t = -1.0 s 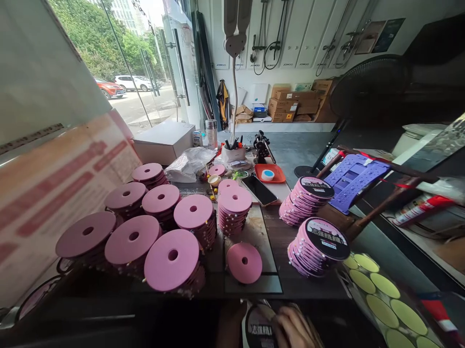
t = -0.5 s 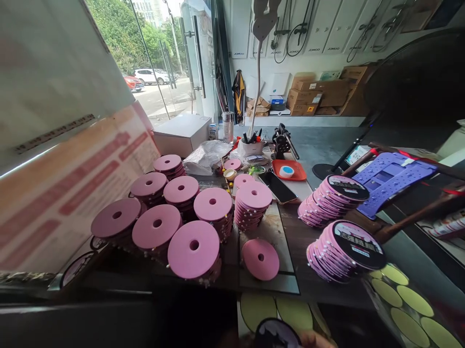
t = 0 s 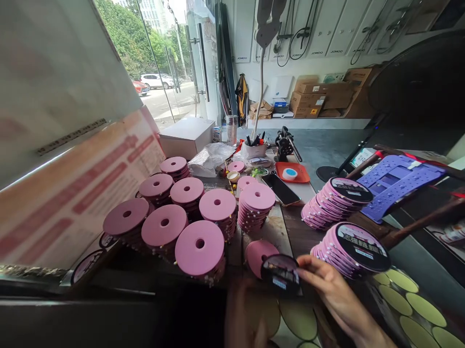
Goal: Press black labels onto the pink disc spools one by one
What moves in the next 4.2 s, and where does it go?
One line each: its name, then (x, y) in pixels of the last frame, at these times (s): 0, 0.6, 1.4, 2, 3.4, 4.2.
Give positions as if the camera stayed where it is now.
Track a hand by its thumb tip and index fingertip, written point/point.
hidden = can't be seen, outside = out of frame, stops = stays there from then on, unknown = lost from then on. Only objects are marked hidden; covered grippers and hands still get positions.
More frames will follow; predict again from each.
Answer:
round black printed label: (282, 275) (264, 261) (264, 259) stops
left hand: (255, 304)/(249, 274) (260, 280)/(253, 246) (257, 284)/(247, 248) (257, 287)/(248, 247) (251, 273)/(247, 249) (249, 271)/(252, 250)
right hand: (297, 273)/(296, 267) (276, 251)/(276, 248) (277, 250)/(278, 247) (276, 251)/(277, 249) (275, 249)/(275, 249) (274, 250)/(272, 242)

